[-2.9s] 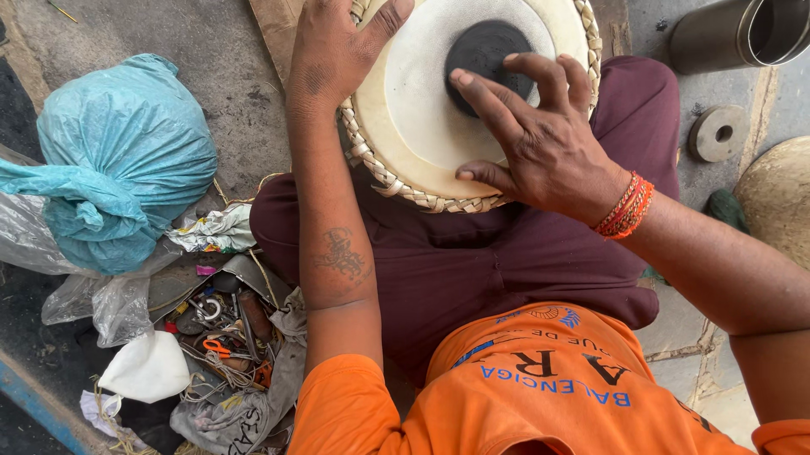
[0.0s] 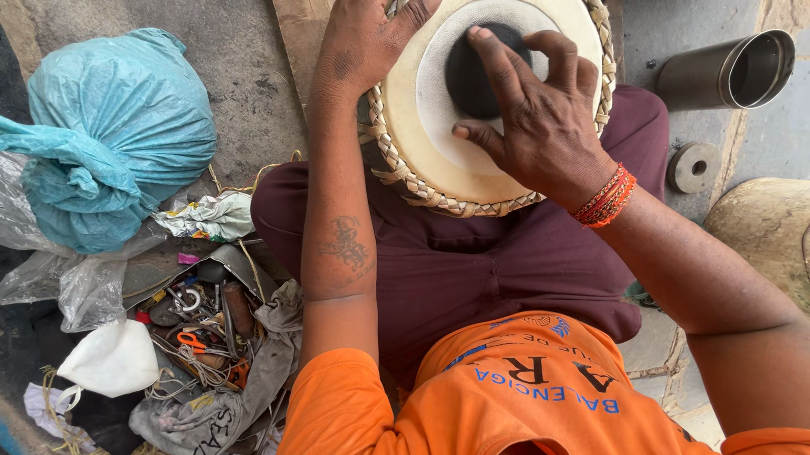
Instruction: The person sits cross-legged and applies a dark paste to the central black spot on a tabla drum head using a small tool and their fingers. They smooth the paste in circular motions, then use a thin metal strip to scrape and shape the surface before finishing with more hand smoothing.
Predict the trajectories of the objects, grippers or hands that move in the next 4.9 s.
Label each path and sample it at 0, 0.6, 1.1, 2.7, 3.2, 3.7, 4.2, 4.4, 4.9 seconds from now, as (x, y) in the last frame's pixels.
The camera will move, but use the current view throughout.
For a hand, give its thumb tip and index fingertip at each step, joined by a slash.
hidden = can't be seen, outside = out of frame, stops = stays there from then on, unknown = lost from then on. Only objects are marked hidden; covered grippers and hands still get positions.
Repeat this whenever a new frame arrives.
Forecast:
tabla drum with cream head and black spot: (487, 91) (487, 86) (488, 88) hidden hidden (480, 80) (470, 91) (468, 91) (487, 94)
right hand: (454, 135)/(487, 37) (482, 134)/(522, 38) (490, 173)/(528, 79) (447, 153)/(476, 54) (476, 128)/(519, 36) (456, 143)/(497, 40) (596, 46)/(614, 17) (591, 20)/(595, 14) outside

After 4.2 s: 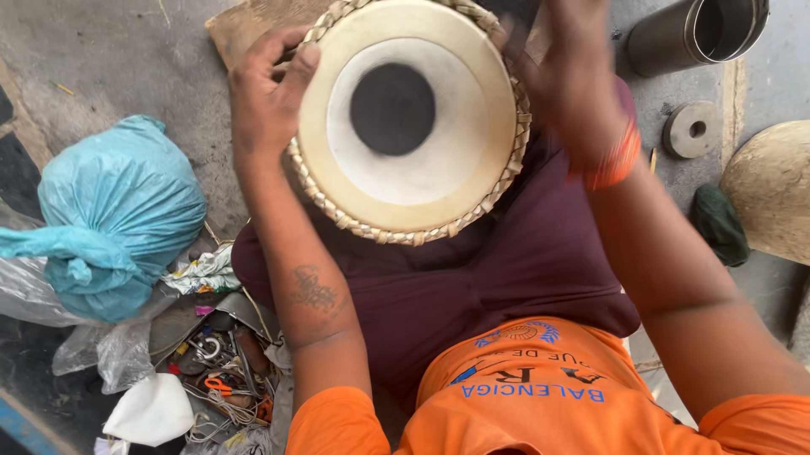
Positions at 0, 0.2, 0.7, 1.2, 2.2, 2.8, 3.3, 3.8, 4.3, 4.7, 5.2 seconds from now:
tabla drum with cream head and black spot: (408, 120) (408, 120) (427, 118) (432, 137) stops
left hand: (315, 51)/(309, 36) (321, 50)/(311, 35) (370, 52)/(361, 24) outside outside outside outside outside outside outside outside
right hand: (507, 52)/(517, 21) (529, 16)/(531, 10) outside outside outside outside outside outside outside outside outside

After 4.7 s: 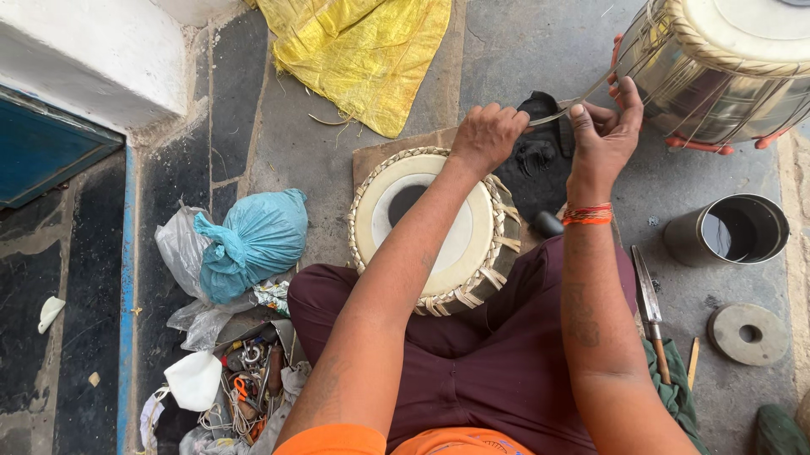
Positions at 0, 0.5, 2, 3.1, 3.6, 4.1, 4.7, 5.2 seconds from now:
thin flexible metal strip: (552, 116) (559, 103) (536, 77) (475, 108) (472, 105) (479, 234) (441, 378) (435, 393)
black sheet holding paste: (537, 158) (537, 158) (536, 146) (525, 148) (522, 158) (507, 189) stops
left hand: (524, 124)/(512, 129) (537, 118)/(517, 115) (522, 104)/(500, 109) (462, 125)/(452, 132) (461, 122)/(452, 127) (462, 260)/(452, 260) (427, 381)/(413, 376) (433, 397)/(412, 389)
right hand: (577, 106)/(620, 81) (558, 111)/(559, 113) (545, 147)/(544, 140) (543, 138)/(556, 123) (541, 184)/(532, 175) (508, 226)/(507, 199) (461, 394)/(456, 377) (446, 404)/(446, 391)

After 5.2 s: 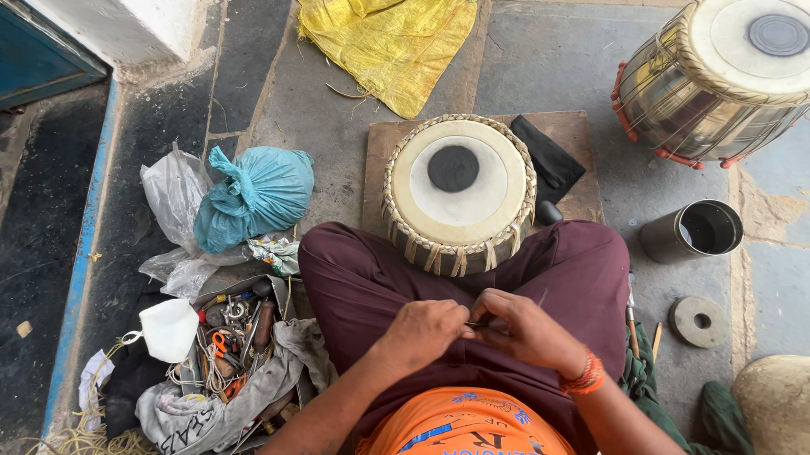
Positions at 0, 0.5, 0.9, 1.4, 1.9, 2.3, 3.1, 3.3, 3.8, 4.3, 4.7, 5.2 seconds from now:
thin flexible metal strip: (475, 325) (476, 323) (474, 326) (468, 328) (466, 326) (460, 325) (470, 245) (472, 216) (466, 156) (457, 158) (456, 186) (459, 183)
left hand: (470, 329)/(449, 322) (461, 314)/(446, 315) (463, 319)/(446, 320) (454, 311)/(437, 317) (452, 313)/(438, 318) (437, 304)/(425, 311) (421, 276)/(423, 252) (419, 250)/(419, 235) (407, 186)/(412, 170) (398, 181)/(415, 158) (392, 203)/(413, 185) (399, 201)/(424, 183)
right hand: (486, 334)/(488, 321) (490, 333)/(488, 323) (491, 339)/(488, 329) (501, 339)/(490, 330) (494, 336)/(487, 327) (504, 338)/(498, 330) (532, 244)/(528, 232) (531, 223)/(529, 212) (514, 178)/(512, 167) (496, 188)/(490, 169) (500, 216)/(492, 195) (495, 221)/(490, 201)

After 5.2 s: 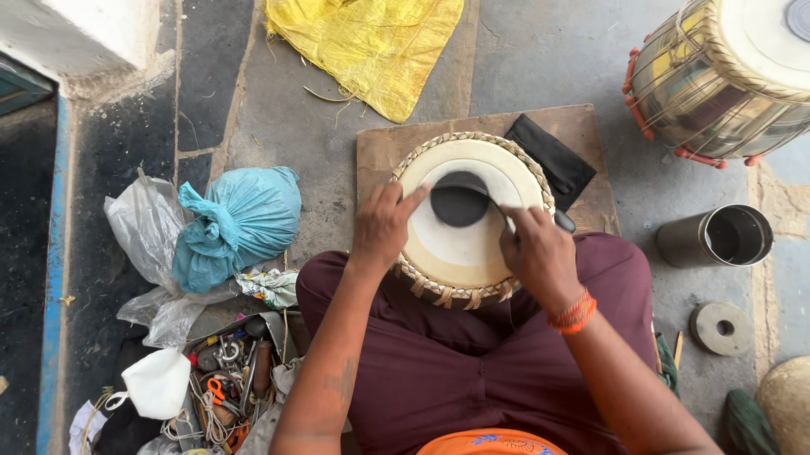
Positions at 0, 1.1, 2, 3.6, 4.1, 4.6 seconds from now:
thin flexible metal strip: (466, 188) (430, 168) (567, 122) (552, 133) (546, 138) hidden
black sheet holding paste: (554, 161) (522, 161) (533, 167) stops
left hand: (399, 209)/(426, 188) (406, 224)/(401, 215) (552, 162)/(548, 155) (539, 169)/(535, 166) (536, 170)/(531, 165) (427, 168)/(422, 158)
right hand: (508, 231)/(502, 210) (550, 169)/(561, 159) (566, 137)/(567, 142) unknown

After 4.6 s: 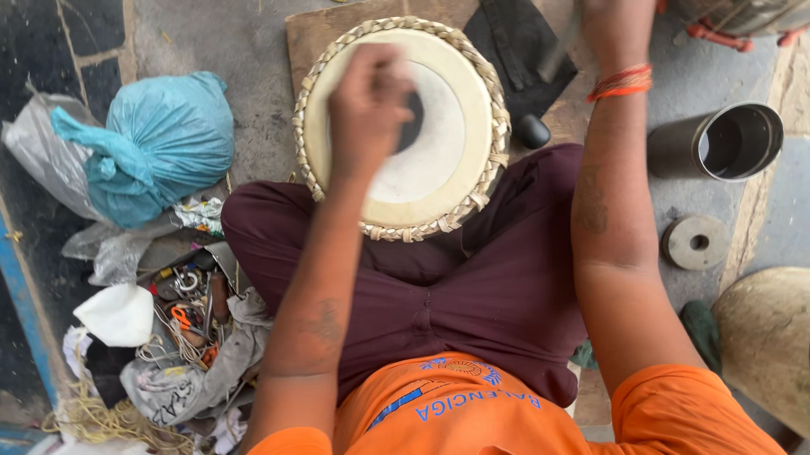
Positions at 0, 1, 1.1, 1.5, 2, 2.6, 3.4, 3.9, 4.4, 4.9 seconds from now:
tabla drum with cream head and black spot: (402, 126) (400, 109) (399, 105) (405, 89) (441, 106) (463, 125) (472, 124) (471, 122) (482, 123) (482, 115)
dark green rag: (583, 355) (583, 355) (583, 355) (662, 328) (613, 359) (411, 319) stops
left hand: (404, 75)/(398, 60) (337, 86)/(317, 58) (328, 87)/(308, 59) (332, 86)/(314, 65) (350, 94)/(326, 69) (382, 55)/(390, 36) (388, 57)/(393, 46) (376, 46)/(357, 57) (414, 66)/(405, 29) (407, 67)/(390, 29)

